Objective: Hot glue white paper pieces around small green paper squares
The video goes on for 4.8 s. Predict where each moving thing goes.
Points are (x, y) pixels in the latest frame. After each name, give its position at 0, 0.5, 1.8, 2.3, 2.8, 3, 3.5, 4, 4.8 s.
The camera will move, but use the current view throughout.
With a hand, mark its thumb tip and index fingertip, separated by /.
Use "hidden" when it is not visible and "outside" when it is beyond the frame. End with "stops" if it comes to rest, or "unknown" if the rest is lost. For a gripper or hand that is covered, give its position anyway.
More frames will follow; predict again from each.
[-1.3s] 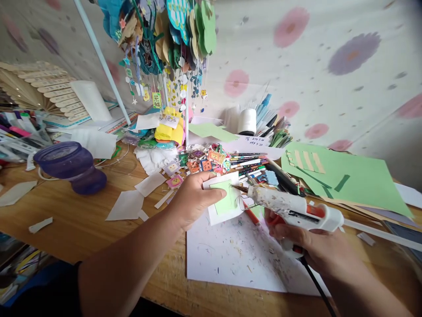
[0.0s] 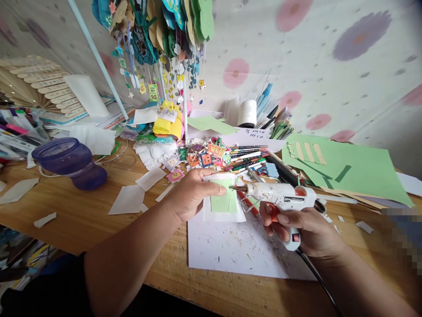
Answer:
left hand: (231, 192)/(233, 180) (229, 187)/(231, 178) (227, 185)/(227, 177) (225, 184)/(227, 175) (228, 187)/(229, 176) (228, 188)/(228, 180) (227, 190)/(228, 185) (224, 185)/(224, 180) (218, 177)/(216, 168)
right hand: (275, 217)/(269, 223) (275, 221)/(268, 222) (272, 225)/(265, 226) (276, 234)/(269, 233) (279, 223)/(274, 222) (268, 214)/(269, 214) (266, 209)/(263, 201) (264, 214)/(262, 209) (263, 219)/(264, 216)

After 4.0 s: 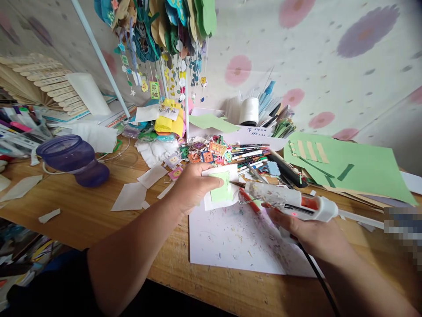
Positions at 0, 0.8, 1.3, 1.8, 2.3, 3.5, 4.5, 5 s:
left hand: (226, 182)/(225, 177) (220, 174)/(218, 165) (212, 164)/(213, 154) (235, 190)/(239, 178) (242, 198)/(238, 190) (236, 187)/(230, 185) (236, 185)/(234, 182) (247, 200)/(236, 200)
right hand: (266, 211)/(263, 206) (264, 216)/(265, 213) (241, 225)/(248, 227) (275, 194)/(266, 191) (247, 196)/(248, 200) (235, 206)/(253, 210) (240, 202)/(261, 214) (244, 195)/(256, 207)

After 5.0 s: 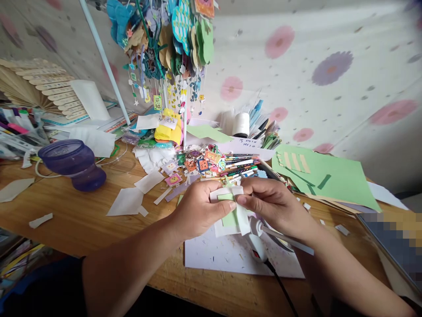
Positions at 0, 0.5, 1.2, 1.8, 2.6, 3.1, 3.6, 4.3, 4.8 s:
left hand: (239, 203)/(230, 203) (244, 202)/(243, 193) (233, 196)/(232, 193) (234, 197)/(233, 195) (226, 183)/(223, 177) (217, 172)/(214, 178) (208, 165)/(205, 165) (222, 178)/(219, 175) (225, 183)/(222, 184)
right hand: (236, 198)/(246, 210) (236, 188)/(246, 202) (236, 188)/(230, 185) (246, 185)/(236, 175) (234, 189)/(235, 167) (254, 198)/(250, 199) unknown

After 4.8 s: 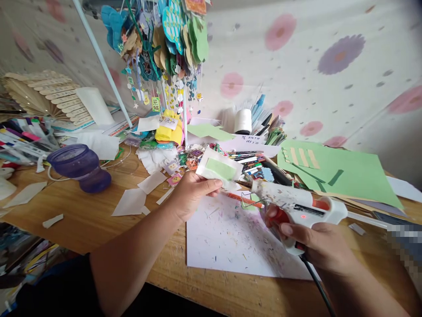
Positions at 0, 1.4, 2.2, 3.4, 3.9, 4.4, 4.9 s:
left hand: (223, 182)/(221, 183) (222, 179)/(221, 171) (221, 183)/(220, 175) (225, 186)/(226, 177) stops

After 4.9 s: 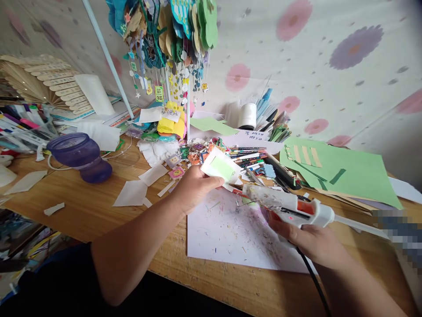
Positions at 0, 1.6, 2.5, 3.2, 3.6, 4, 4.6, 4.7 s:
left hand: (227, 180)/(229, 172) (229, 182)/(233, 181) (229, 192)/(237, 178) (226, 191)/(231, 186) (225, 190)/(226, 190) (224, 189)/(228, 189) (228, 184)/(229, 180) (229, 184)/(231, 180)
right hand: (267, 219)/(268, 219) (277, 230)/(273, 227) (276, 230)/(270, 230) (269, 222)/(262, 223) (267, 222)/(264, 225) (268, 224)/(265, 227) (272, 218)/(271, 224) (281, 214)/(279, 219)

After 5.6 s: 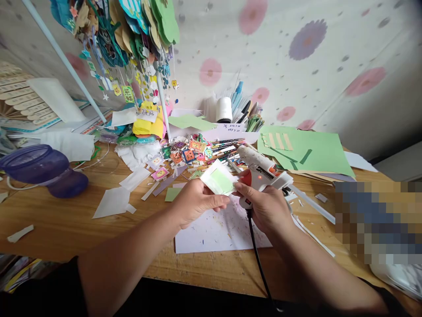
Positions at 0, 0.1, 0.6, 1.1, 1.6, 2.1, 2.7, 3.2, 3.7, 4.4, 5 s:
left hand: (233, 199)/(229, 192) (230, 196)/(227, 192) (226, 188)/(224, 194) (230, 191)/(229, 200) (224, 193)/(226, 192) (221, 181)/(221, 192) (222, 189)/(216, 194) (221, 188)/(218, 200) (223, 193)/(219, 193) (219, 181)/(217, 190) (222, 183)/(220, 192)
right hand: (236, 182)/(244, 175) (235, 182)/(242, 175) (232, 187)/(239, 174) (227, 184)/(235, 180) (222, 186)/(227, 181) (227, 183)/(232, 178) (228, 183)/(232, 175) (222, 185)/(228, 183) (222, 188)/(226, 188) (218, 187)/(225, 187) (225, 182)/(231, 180)

